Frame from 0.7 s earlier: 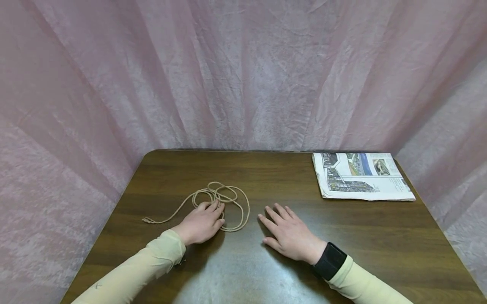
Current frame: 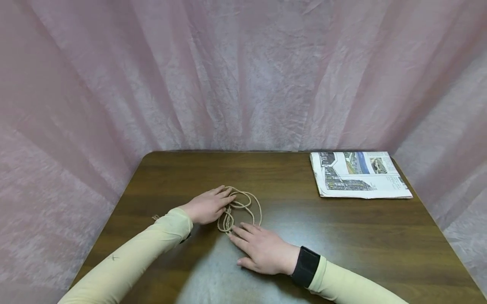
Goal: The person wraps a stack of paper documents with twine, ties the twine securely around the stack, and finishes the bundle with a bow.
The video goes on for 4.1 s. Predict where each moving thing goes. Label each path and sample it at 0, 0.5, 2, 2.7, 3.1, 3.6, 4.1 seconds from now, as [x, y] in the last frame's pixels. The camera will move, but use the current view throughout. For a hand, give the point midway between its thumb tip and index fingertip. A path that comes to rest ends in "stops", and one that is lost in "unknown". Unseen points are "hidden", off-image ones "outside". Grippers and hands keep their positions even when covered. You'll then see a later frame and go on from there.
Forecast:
beige twine: [234, 208] [235, 209] [248, 203] [245, 206] [251, 205] [253, 206] [253, 195]
left hand: [228, 202] [217, 199] [195, 200] [200, 193] [230, 193] [220, 202] [192, 200]
right hand: [233, 246] [256, 238] [316, 236] [300, 221] [265, 241] [284, 246] [326, 231]

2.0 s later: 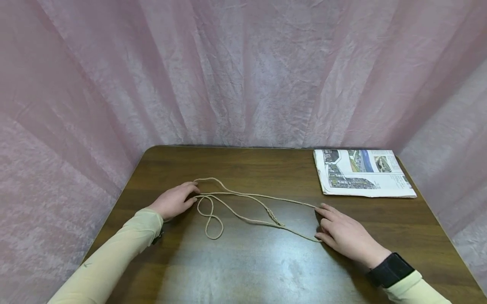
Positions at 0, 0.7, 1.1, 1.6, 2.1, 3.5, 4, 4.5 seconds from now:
beige twine: [251, 199] [248, 203] [254, 202] [255, 203] [256, 192] [261, 207] stops
left hand: [197, 196] [202, 188] [233, 189] [222, 198] [194, 196] [165, 188] [205, 205] [184, 212]
right hand: [318, 234] [303, 218] [267, 238] [286, 243] [328, 229] [358, 203] [336, 236] [379, 238]

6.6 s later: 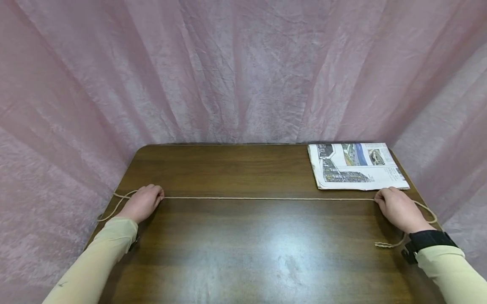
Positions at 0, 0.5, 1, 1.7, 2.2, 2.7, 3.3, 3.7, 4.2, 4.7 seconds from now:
beige twine: [268, 198] [268, 200] [268, 205] [268, 202] [301, 200] stops
stack of folded newspapers: [356, 166] [356, 166] [356, 166] [356, 166] [356, 166] [356, 167] [356, 168] [358, 168] [358, 167] [330, 173]
left hand: [160, 197] [160, 199] [158, 203] [160, 203] [207, 191] [275, 206] [306, 217] [319, 213] [325, 195] [305, 194]
right hand: [373, 200] [373, 202] [375, 207] [372, 205] [377, 175] [380, 173] [377, 176] [377, 176] [378, 175] [352, 180]

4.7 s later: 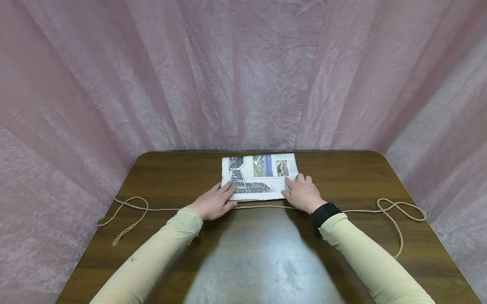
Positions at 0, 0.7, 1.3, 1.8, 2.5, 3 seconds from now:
left hand: [234, 195] [224, 184] [227, 190] [226, 192] [224, 190] [211, 162]
right hand: [282, 184] [294, 178] [295, 177] [281, 177] [274, 178] [284, 173]

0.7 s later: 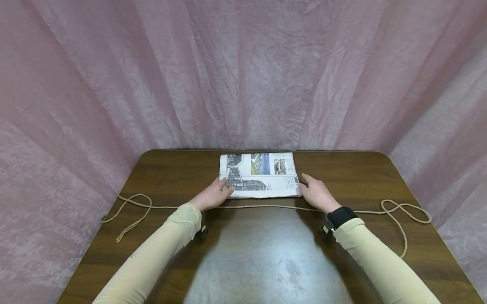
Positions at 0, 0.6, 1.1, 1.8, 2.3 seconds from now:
left hand: [227, 183] [230, 189] [229, 191] [228, 189] [215, 161]
right hand: [298, 178] [298, 177] [285, 177] [278, 177] [287, 173]

